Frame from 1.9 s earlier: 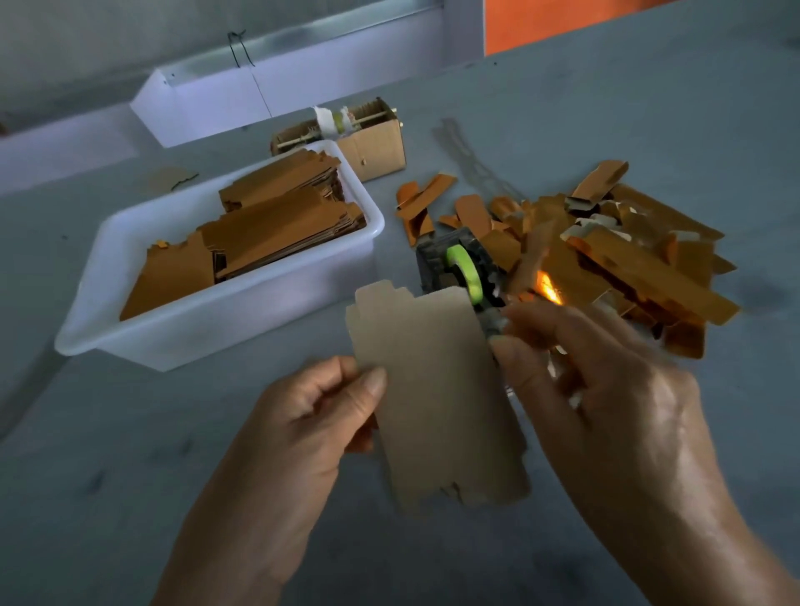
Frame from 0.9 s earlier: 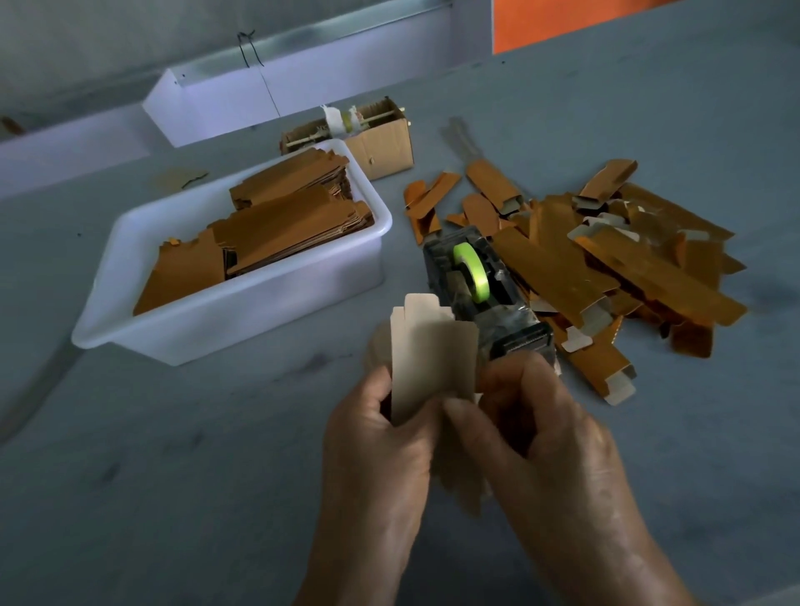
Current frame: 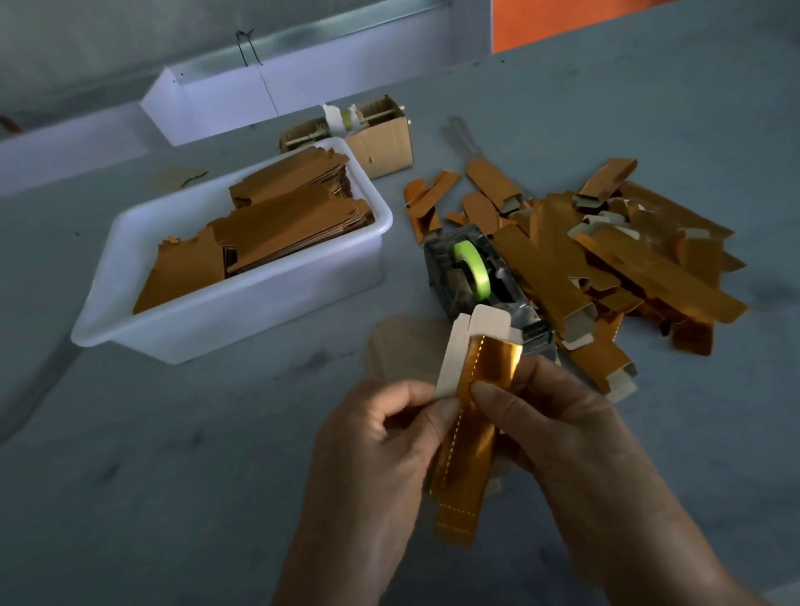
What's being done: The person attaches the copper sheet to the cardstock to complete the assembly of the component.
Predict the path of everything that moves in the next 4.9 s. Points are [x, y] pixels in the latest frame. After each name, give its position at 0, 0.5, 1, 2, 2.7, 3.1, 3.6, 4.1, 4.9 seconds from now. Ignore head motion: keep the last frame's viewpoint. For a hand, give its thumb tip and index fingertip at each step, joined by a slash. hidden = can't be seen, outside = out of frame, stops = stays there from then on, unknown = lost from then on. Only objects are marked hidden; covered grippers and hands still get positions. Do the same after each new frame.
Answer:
copper cardstock box sleeve: [472, 422] [476, 387] [476, 423] [504, 360] [528, 356] [532, 350] [517, 363] [522, 380] [525, 374]
left hand: [467, 393]/[463, 383] [444, 448]/[437, 398] [474, 424]/[461, 408] [481, 340]/[492, 357] [515, 333]/[508, 348] [521, 330]/[523, 341] [505, 352]/[510, 360] [517, 376]/[522, 381] [508, 375]/[525, 390]
right hand: [486, 398]/[459, 376] [447, 394]/[445, 382] [468, 379]/[446, 377] [507, 304]/[504, 325] [521, 343]/[527, 351] [542, 341]/[540, 345] [556, 387]/[508, 363] [543, 394]/[535, 330] [496, 396]/[540, 356]

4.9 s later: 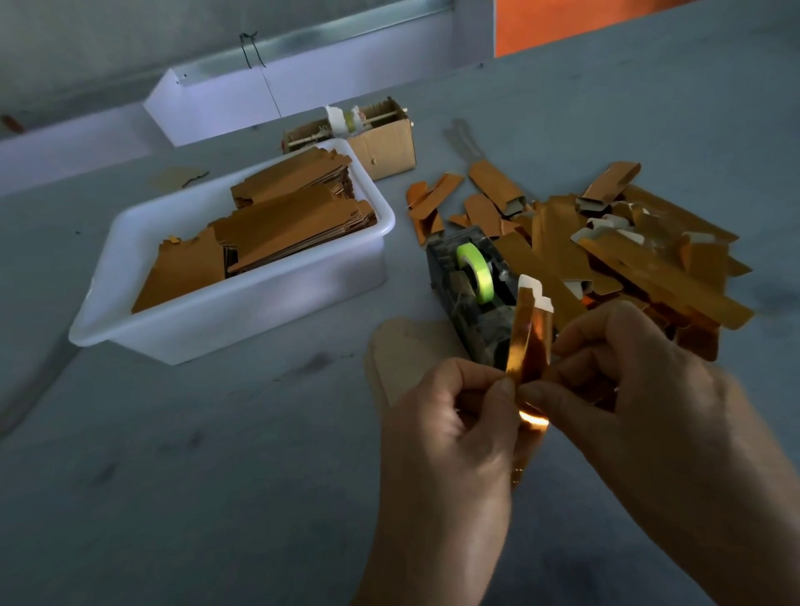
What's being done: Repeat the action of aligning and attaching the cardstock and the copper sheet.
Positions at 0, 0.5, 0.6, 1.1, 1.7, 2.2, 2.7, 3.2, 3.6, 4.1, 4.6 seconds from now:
copper cardstock box sleeve: [530, 379] [517, 379] [540, 334] [594, 300] stops
copper cardstock box sleeve: [408, 354] [408, 354] [408, 354] [441, 400] [434, 409] [436, 393] [441, 398] [455, 392] [476, 440] [477, 407] [516, 340]
left hand: [512, 379]/[530, 395] [486, 371]/[493, 359] [448, 369]/[444, 356] [410, 387]/[387, 391] [386, 385]/[377, 399] [429, 375]/[403, 376] [465, 391]/[444, 356] [476, 374]/[483, 401] [486, 411]/[481, 386] [462, 375]/[468, 364] [464, 445]/[480, 373]
right hand: [500, 401]/[545, 360] [508, 361]/[490, 344] [538, 314]/[517, 309] [597, 271]/[604, 244] [526, 376]/[510, 371] [467, 395]/[460, 393] [468, 405]/[476, 397] [462, 400]/[458, 394] [489, 402]/[457, 388] [492, 386]/[469, 352] [484, 354]/[480, 361]

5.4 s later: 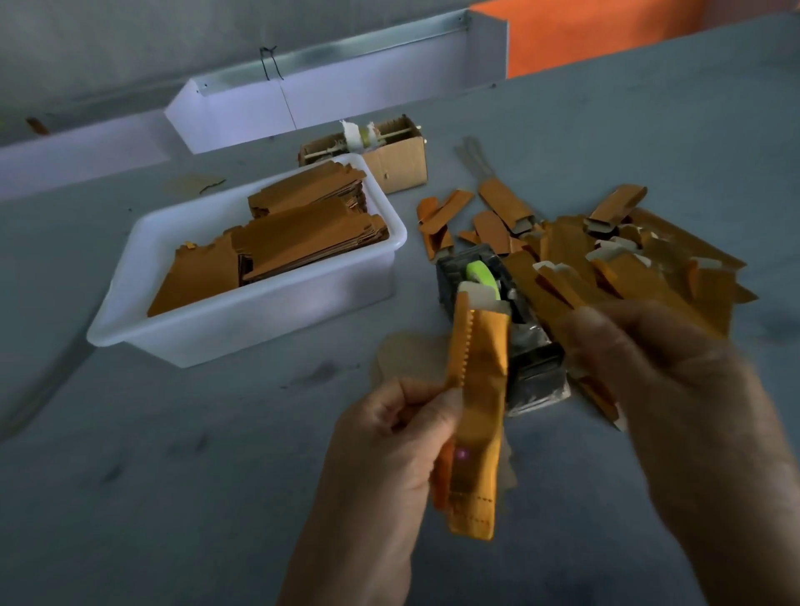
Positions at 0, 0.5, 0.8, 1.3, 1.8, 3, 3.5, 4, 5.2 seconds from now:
copper cardstock box sleeve: [475, 412] [469, 380] [486, 369] [497, 366] [499, 366] [529, 359] [528, 396] [532, 408] [531, 413]
left hand: [473, 393]/[474, 412] [464, 385]/[467, 387] [478, 363]/[482, 369] [480, 358]/[492, 372] [483, 358]/[492, 369] [514, 344]/[519, 352] [529, 367]/[530, 374] [529, 377]/[539, 404] [524, 392]/[524, 416]
right hand: [581, 319]/[557, 331] [549, 329]/[544, 335] [516, 341]/[524, 344] [521, 328]/[518, 342] [533, 363]/[540, 377] [582, 367]/[586, 376] [552, 397]/[505, 347] [514, 384]/[539, 298] [532, 413]/[509, 363]

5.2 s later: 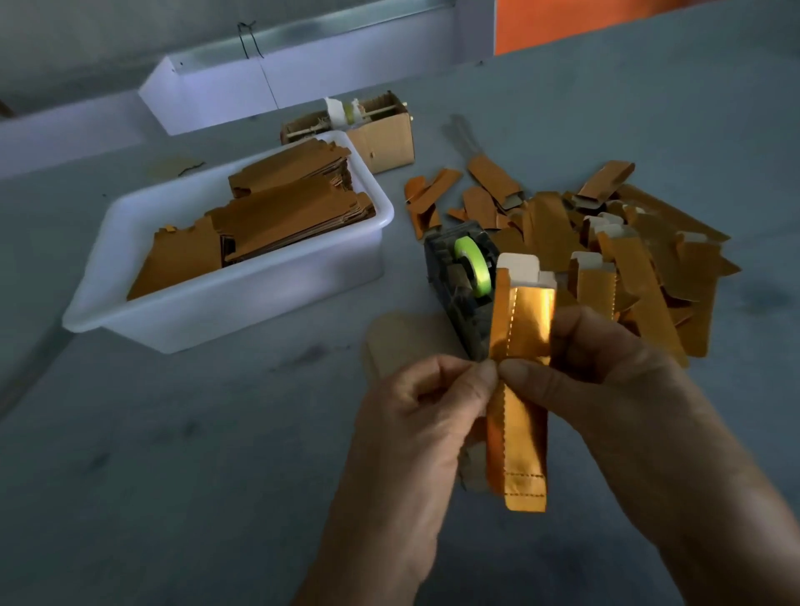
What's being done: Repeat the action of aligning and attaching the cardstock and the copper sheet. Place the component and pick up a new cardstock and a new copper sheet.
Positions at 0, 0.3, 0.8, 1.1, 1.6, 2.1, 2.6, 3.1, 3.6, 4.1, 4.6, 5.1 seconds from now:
copper cardstock box sleeve: [520, 381] [515, 398] [517, 386] [530, 347] [594, 292] stops
copper cardstock box sleeve: [408, 342] [408, 342] [408, 342] [408, 342] [434, 394] [409, 373] [465, 383] [448, 370] [473, 413] [494, 415] [524, 362] [495, 428]
left hand: [513, 362]/[513, 388] [510, 399]/[529, 394] [549, 454]/[549, 450] [517, 412]/[522, 402] [427, 373]/[376, 358] [388, 354]/[378, 370] [444, 378]/[426, 384] [475, 383]/[466, 363] [481, 381]/[503, 400] [491, 388]/[477, 389] [516, 488]/[509, 439] [479, 424]/[484, 417]
right hand: [521, 382]/[498, 334] [515, 397]/[499, 367] [524, 389]/[510, 355] [548, 331]/[517, 299] [632, 264]/[626, 233] [620, 330]/[571, 304] [516, 398]/[495, 356] [460, 405]/[495, 374] [499, 402]/[506, 360] [509, 389]/[478, 368] [496, 380]/[494, 382] [500, 378]/[479, 402]

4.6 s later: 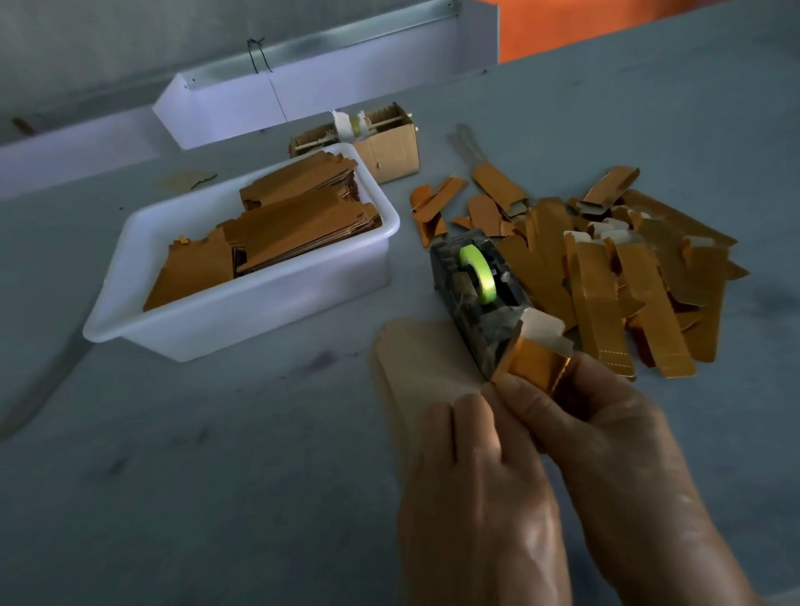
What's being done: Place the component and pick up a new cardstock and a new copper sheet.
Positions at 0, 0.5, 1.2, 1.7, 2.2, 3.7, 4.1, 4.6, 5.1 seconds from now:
copper cardstock box sleeve: [528, 369] [499, 434] [473, 370] [486, 364] [489, 355] [537, 376] [529, 383] [529, 369] [522, 389]
left hand: [523, 494]/[516, 445] [486, 430]/[490, 423] [469, 370]/[470, 379] [479, 358]/[482, 360] [480, 347]/[480, 358] [532, 357]/[538, 373] [526, 378]/[539, 389] [507, 358]/[526, 380] [497, 379]/[520, 401]
right hand: [501, 387]/[499, 389] [505, 384]/[485, 408] [521, 309]/[522, 321] [514, 297]/[508, 309] [529, 345]/[532, 355] [571, 387]/[520, 348] [520, 382]/[532, 284] [501, 375]/[539, 296] [541, 396]/[509, 361]

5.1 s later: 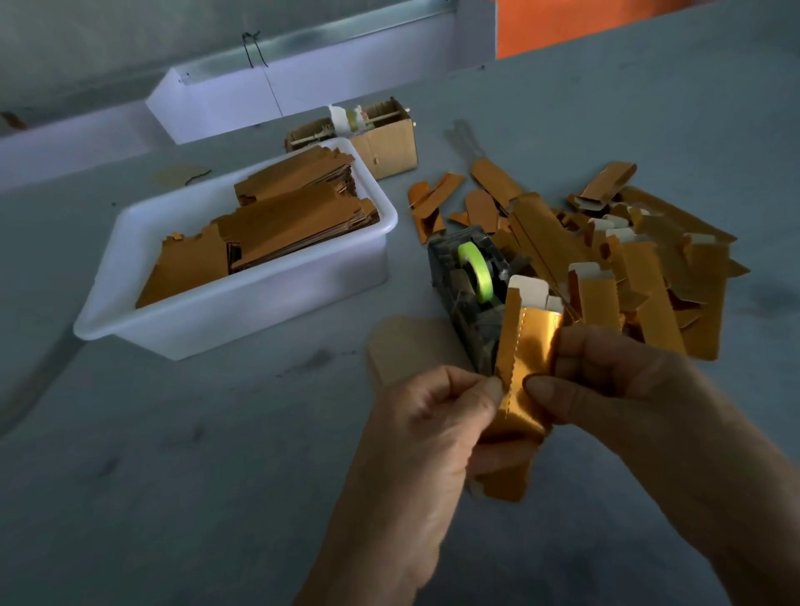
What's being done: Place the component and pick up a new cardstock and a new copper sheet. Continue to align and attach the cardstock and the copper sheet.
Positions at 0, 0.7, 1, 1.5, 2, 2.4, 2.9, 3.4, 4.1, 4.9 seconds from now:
copper cardstock box sleeve: [522, 387] [559, 306] [422, 217] stops
copper cardstock box sleeve: [412, 349] [436, 397] [395, 405] [454, 404] [462, 395] [453, 390] [487, 422] [510, 349] [486, 415] [491, 371]
left hand: [497, 378]/[520, 400] [416, 386]/[380, 372] [369, 366]/[366, 381] [466, 402]/[457, 361] [477, 390]/[468, 358] [478, 371]/[489, 380] [489, 399]/[468, 381] [481, 431]/[467, 381] [496, 412]/[475, 421] [476, 364]/[486, 376]
right hand: [543, 395]/[510, 360] [617, 298]/[593, 280] [569, 332]/[554, 316] [494, 413]/[465, 383] [478, 396]/[491, 383] [484, 406]/[453, 372] [481, 393]/[487, 394] [501, 378]/[483, 376] [556, 348]/[513, 354] [507, 316]/[509, 324]

